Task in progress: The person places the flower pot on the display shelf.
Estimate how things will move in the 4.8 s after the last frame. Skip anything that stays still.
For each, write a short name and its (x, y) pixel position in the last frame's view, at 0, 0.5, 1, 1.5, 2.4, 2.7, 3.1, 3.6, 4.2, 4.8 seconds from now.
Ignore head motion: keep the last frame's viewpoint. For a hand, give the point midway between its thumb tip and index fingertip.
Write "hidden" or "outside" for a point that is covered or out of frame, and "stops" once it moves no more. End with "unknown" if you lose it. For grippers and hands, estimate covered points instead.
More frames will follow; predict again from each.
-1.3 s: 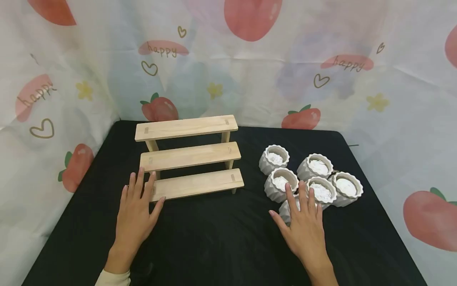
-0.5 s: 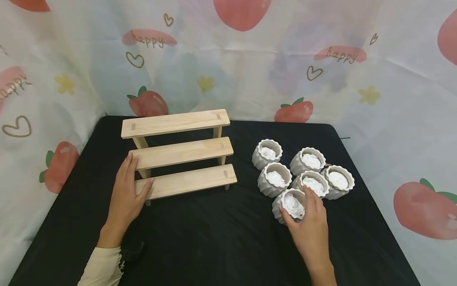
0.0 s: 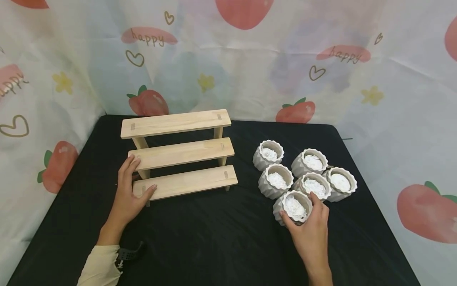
white ribbed ceramic flower pot: (292, 208) (292, 208) (291, 207) (291, 209) (293, 209) (294, 207) (300, 197) (298, 185) (267, 166) (254, 141)
right hand: (303, 203) (303, 204) (302, 207) (301, 207) (304, 205) (304, 204) (312, 193) (310, 181) (281, 161) (268, 134)

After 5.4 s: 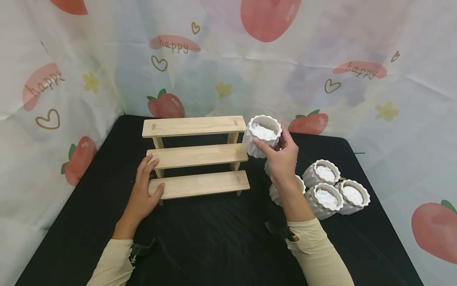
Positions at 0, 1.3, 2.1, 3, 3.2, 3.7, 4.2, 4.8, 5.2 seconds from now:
white ribbed ceramic flower pot: (261, 135) (244, 121) (234, 114) (232, 111) stops
right hand: (272, 129) (255, 114) (244, 106) (239, 106) (239, 106) (239, 105) (240, 113) (256, 129) (265, 152)

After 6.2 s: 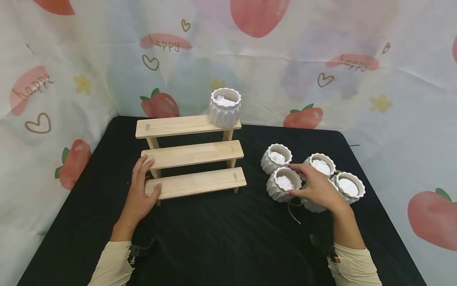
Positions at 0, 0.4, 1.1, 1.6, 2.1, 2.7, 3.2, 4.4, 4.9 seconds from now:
white ribbed ceramic flower pot: (283, 184) (284, 183) (281, 182) (281, 182) (281, 175) (264, 168) hidden (198, 135) (187, 129)
right hand: (295, 180) (295, 181) (286, 180) (284, 179) (282, 171) (266, 161) (250, 151) (206, 126) (196, 120)

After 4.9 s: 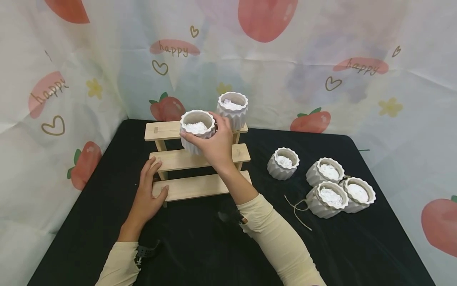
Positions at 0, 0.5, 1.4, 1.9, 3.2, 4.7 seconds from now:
white ribbed ceramic flower pot: (197, 131) (195, 127) (194, 120) (193, 118) (191, 113) (191, 113)
right hand: (203, 123) (200, 119) (202, 112) (201, 110) (199, 105) (208, 127)

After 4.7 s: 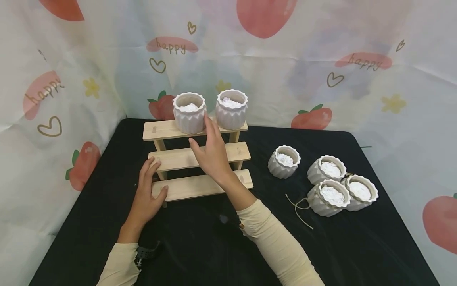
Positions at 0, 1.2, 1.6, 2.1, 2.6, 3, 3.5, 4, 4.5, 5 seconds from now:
white ribbed flower pot with twine: (328, 198) (328, 198) (328, 198) (328, 198) (330, 197) (330, 197) (330, 197) (327, 198) (323, 199) (318, 190)
right hand: (206, 126) (263, 178) (321, 187) (350, 204) (348, 200) (341, 195) (341, 195) (338, 196) (331, 193) (326, 184)

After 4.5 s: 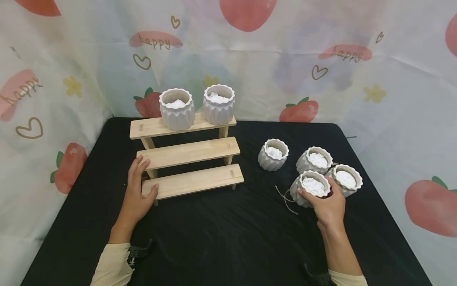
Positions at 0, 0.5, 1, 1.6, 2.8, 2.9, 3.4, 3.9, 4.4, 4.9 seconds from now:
white ribbed flower pot with twine: (311, 189) (305, 181) (292, 172) (274, 162) (237, 148) (233, 147) (220, 143) (214, 142) stops
right hand: (318, 183) (313, 175) (301, 165) (283, 156) (244, 140) (240, 139) (226, 135) (221, 135) stops

